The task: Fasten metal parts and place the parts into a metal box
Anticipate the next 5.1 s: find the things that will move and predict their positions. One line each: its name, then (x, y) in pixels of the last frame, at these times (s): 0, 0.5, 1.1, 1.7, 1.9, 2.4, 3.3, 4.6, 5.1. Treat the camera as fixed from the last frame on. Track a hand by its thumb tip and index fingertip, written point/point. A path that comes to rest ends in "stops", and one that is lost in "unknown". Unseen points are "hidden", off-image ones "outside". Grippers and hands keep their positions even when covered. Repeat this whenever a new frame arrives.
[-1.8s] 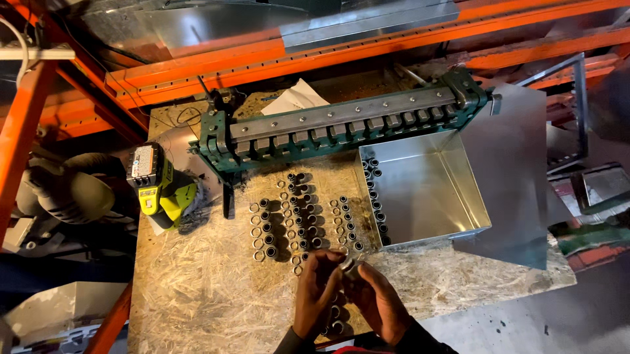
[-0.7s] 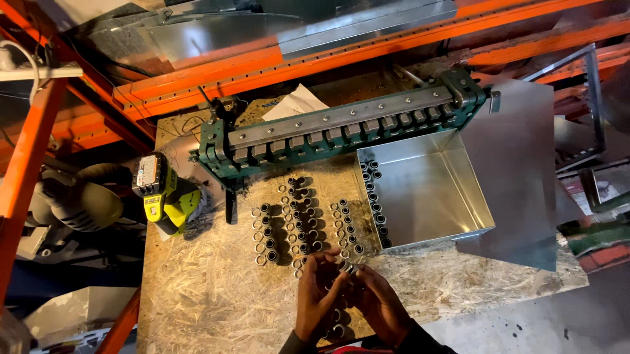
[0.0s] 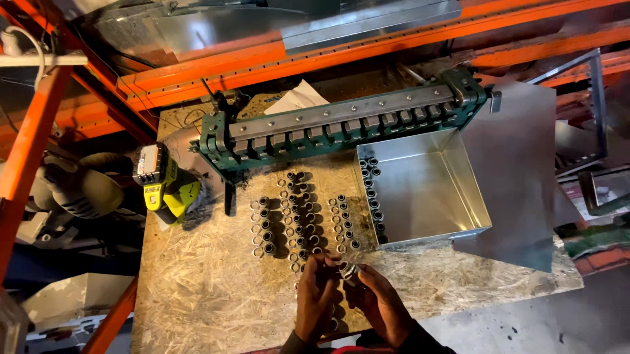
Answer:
metal cable gland with locknut: (350, 271) (354, 272) (361, 277) (365, 279) (367, 280) (378, 248) (384, 186) (382, 177) (375, 181)
left hand: (334, 280)/(332, 268) (350, 276)/(341, 268) (349, 276)/(344, 272) (357, 284)/(348, 268) (360, 284)/(354, 268) (349, 276)/(346, 258) (311, 289)/(311, 283) (289, 289)/(290, 286) (262, 272)/(258, 264)
right hand: (358, 273)/(354, 274) (364, 277)/(356, 274) (368, 278)/(357, 274) (369, 280)/(359, 281) (374, 278)/(371, 284) (382, 248)/(367, 243) (380, 193)/(385, 182) (385, 184)/(379, 172) (339, 203)/(338, 198)

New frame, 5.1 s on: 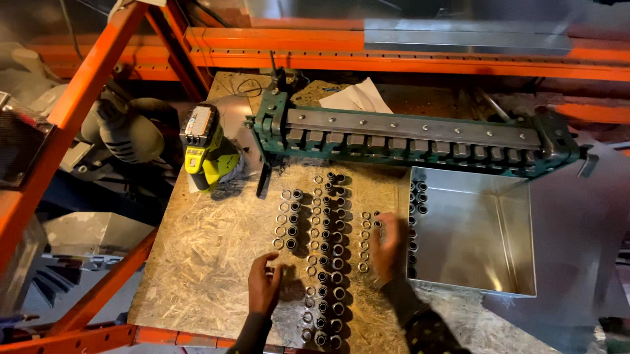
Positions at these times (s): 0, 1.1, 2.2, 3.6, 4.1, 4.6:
metal cable gland: (291, 244) (293, 244) (305, 293) (295, 313) (306, 311) (303, 314)
thin metal locknut: (279, 244) (280, 247) (295, 294) (278, 319) (291, 319) (292, 317)
left hand: (278, 266)/(277, 256) (276, 249)/(274, 246) (293, 298)/(295, 283) (283, 329)/(286, 296) (277, 325)/(298, 304) (272, 331)/(290, 306)
right hand: (381, 224)/(381, 219) (294, 254)/(294, 247) (309, 290)/(310, 289) (308, 309)/(297, 330) (318, 310)/(312, 317) (315, 310)/(309, 312)

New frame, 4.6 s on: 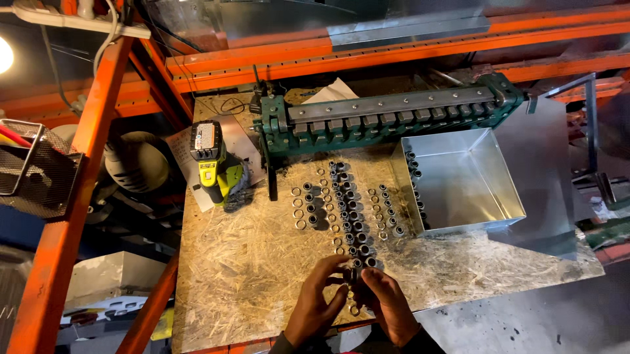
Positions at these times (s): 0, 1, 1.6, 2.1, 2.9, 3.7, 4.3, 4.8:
metal cable gland: (355, 276) (378, 267) (402, 250) (419, 243) (434, 241) (431, 237) (429, 237) (425, 237)
thin metal locknut: (351, 276) (378, 266) (399, 250) (415, 243) (430, 241) (428, 237) (425, 236) (421, 237)
left hand: (339, 292)/(352, 260) (376, 268)/(378, 254) (402, 251)/(392, 235) (409, 249)/(420, 227) (446, 239)/(429, 218) (437, 232)/(425, 218) (440, 234)/(421, 209) (433, 230)/(420, 212)
right hand: (364, 270)/(358, 276) (387, 263)/(381, 264) (409, 249)/(398, 254) (422, 246)/(404, 241) (435, 244)/(416, 241) (435, 241)/(416, 239) (432, 242)/(421, 242) (428, 244)/(413, 241)

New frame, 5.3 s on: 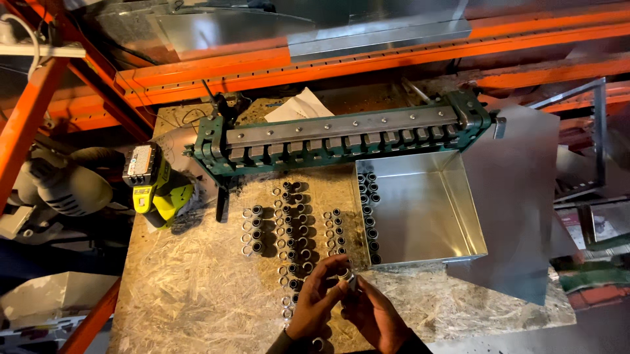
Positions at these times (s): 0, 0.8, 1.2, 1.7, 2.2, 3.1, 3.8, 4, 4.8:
metal cable gland: (351, 280) (390, 213) (388, 210) (384, 208) (378, 209) stops
thin metal locknut: (350, 279) (386, 212) (388, 210) (384, 208) hidden hidden hidden hidden hidden
metal cable gland: (257, 247) (257, 247) (257, 247) (257, 247) (257, 247) (263, 245) (267, 263) (271, 272) (300, 283)
thin metal locknut: (247, 250) (247, 250) (247, 250) (247, 250) (247, 250) (244, 249) (256, 266) (263, 274) (284, 283)
left hand: (347, 283)/(348, 258) (309, 283)/(309, 273) (302, 288)/(302, 280) (298, 291)/(298, 285) (286, 290)/(285, 282) (252, 253)/(250, 250) (255, 268)/(259, 273) (260, 278)/(261, 280) (287, 288)/(290, 275)
right hand: (361, 278)/(346, 270) (383, 219)/(390, 209) (383, 217)/(387, 203) (387, 214)/(385, 201) (373, 216)/(375, 196) (267, 253)/(259, 244) (269, 269)/(276, 264) (270, 280)/(274, 264) (301, 295)/(304, 274)

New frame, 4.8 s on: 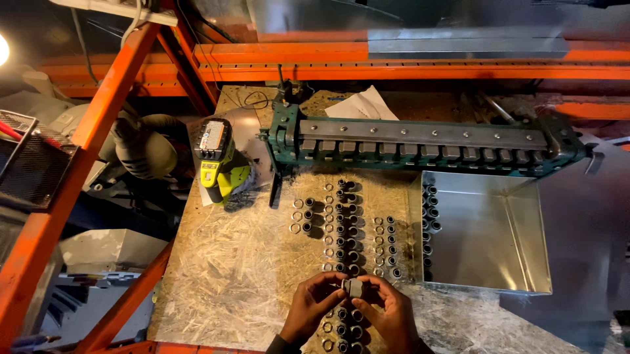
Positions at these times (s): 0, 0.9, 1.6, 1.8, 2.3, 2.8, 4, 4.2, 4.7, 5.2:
metal cable gland: (354, 287) (399, 304) (409, 311) (408, 307) (421, 315) (420, 322) (419, 319) (420, 320) (412, 323) (409, 322)
thin metal locknut: (345, 286) (402, 307) (408, 310) (408, 306) (420, 314) (418, 321) (415, 317) (415, 318) (408, 321) (405, 320)
left hand: (346, 291)/(348, 279) (391, 321)/(394, 311) (415, 318)/(400, 282) (413, 325)/(413, 287) (418, 320)/(410, 284) (427, 327)/(415, 285) (415, 325)/(408, 281) (410, 319)/(411, 300) (401, 319)/(412, 297) (395, 331)/(409, 307)
right hand: (354, 300)/(359, 279) (397, 292)/(382, 318) (419, 319)/(387, 295) (412, 314)/(395, 297) (416, 314)/(394, 302) (419, 307)/(409, 320) (413, 309)/(405, 319) (421, 309)/(399, 314) (414, 309)/(392, 309) (410, 313)/(394, 308)

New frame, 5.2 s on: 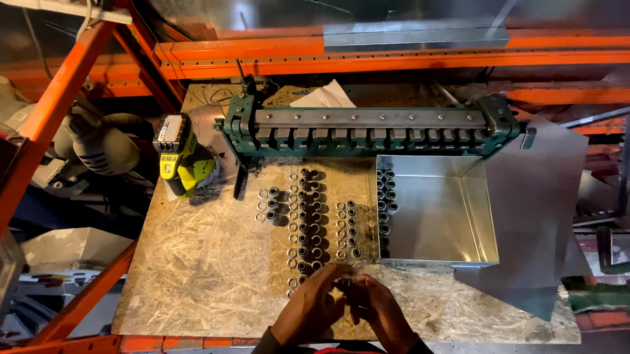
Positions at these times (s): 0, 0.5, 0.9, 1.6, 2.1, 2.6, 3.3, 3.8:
metal cable gland: (348, 284) (350, 279) (353, 275) (376, 249) (405, 220) (395, 217) stops
thin metal locknut: (348, 284) (349, 280) (350, 277) (376, 252) (405, 222) hidden hidden hidden
left hand: (340, 296)/(352, 272) (350, 281)/(351, 277) (348, 283)/(352, 269) (347, 284)/(350, 265) (307, 265)/(311, 261) (276, 264)/(280, 263) (264, 231)/(265, 218) (265, 228)/(263, 228)
right hand: (360, 283)/(348, 281) (357, 280)/(350, 278) (357, 276)/(350, 278) (375, 254)/(374, 257) (396, 225)/(403, 216) (402, 226)/(407, 210) (286, 227)/(281, 215) (277, 225)/(274, 219)

